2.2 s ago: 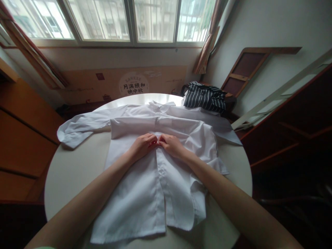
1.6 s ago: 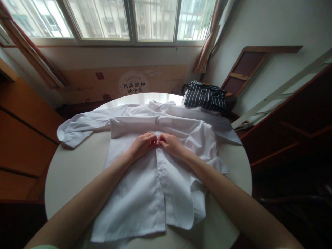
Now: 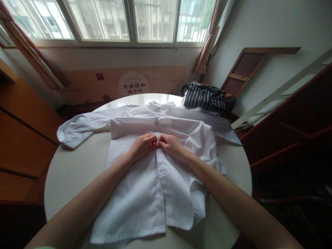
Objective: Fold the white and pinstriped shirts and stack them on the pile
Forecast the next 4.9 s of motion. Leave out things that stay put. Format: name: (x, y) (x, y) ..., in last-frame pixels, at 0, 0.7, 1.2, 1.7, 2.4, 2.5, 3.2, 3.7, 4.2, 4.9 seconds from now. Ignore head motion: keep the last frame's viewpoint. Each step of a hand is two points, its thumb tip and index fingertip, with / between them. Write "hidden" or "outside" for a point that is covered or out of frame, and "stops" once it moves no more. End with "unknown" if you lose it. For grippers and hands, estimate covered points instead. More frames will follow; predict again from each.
left hand: (160, 146)/(155, 145) (158, 144)/(157, 144) (159, 144)/(157, 144) (157, 144)/(157, 144) (156, 144)/(157, 145) (156, 144)/(156, 145) (146, 135)/(143, 127) (129, 129)/(118, 122) (122, 130)/(113, 124) (130, 130)/(132, 126)
right hand: (160, 142)/(159, 144) (160, 141)/(159, 143) (160, 141)/(159, 142) (160, 141)/(159, 142) (160, 140)/(159, 139) (160, 140)/(159, 139) (159, 141)/(158, 135) (159, 141)/(157, 137) (156, 145)/(158, 141) (157, 144)/(159, 143)

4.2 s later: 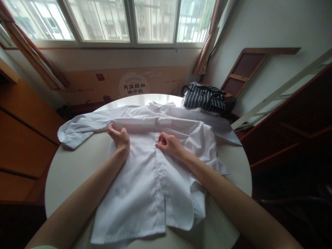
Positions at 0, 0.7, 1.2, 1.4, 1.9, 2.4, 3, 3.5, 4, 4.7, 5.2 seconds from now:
left hand: (122, 130)/(113, 124) (131, 130)/(133, 126) (136, 130)/(139, 129) (139, 132)/(142, 131) (145, 135)/(148, 136) stops

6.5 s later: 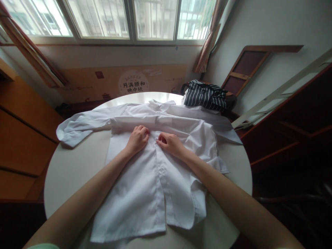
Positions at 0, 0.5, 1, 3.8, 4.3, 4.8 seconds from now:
white long-sleeved shirt: (156, 156) (156, 156) (156, 157) (155, 157) (155, 158) (158, 166)
left hand: (147, 135)/(149, 135) (147, 135)/(149, 135) (140, 132)/(137, 127) (116, 123)/(117, 122) (149, 139)/(146, 138) (157, 147)/(160, 143)
right hand: (157, 142)/(159, 141) (157, 142)/(159, 141) (158, 142)/(159, 142) (157, 142)/(159, 142) (158, 141)/(159, 136) (153, 145)/(153, 129)

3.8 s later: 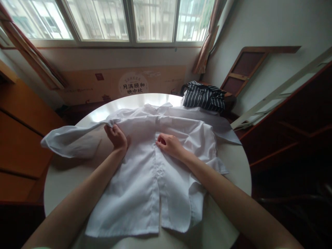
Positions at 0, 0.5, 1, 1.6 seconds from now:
white long-sleeved shirt: (154, 158) (154, 159) (158, 168) (160, 166)
left hand: (116, 125)/(117, 124) (149, 141)/(145, 140) (156, 148)/(160, 144) (162, 149)/(167, 144)
right hand: (157, 143)/(159, 143) (158, 142)/(158, 137) (152, 146)/(152, 130) (191, 120)/(184, 122)

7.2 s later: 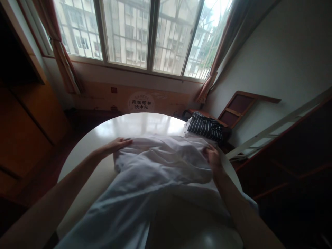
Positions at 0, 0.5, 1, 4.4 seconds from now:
white long-sleeved shirt: (156, 176) (153, 187) (143, 184) (147, 200)
left hand: (132, 142)/(133, 146) (125, 168)/(128, 166) (103, 137)/(101, 131) (113, 148)/(112, 144)
right hand: (200, 149)/(201, 146) (182, 167)/(181, 159) (249, 177)/(253, 177) (215, 169)/(214, 162)

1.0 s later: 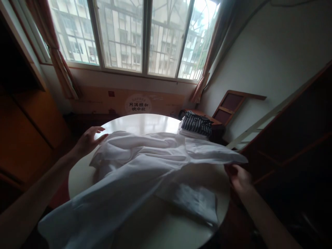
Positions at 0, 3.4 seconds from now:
white long-sleeved shirt: (143, 176) (147, 188)
left hand: (106, 135)/(104, 130) (115, 145)/(113, 142)
right hand: (232, 163)/(235, 163) (204, 158)/(204, 153)

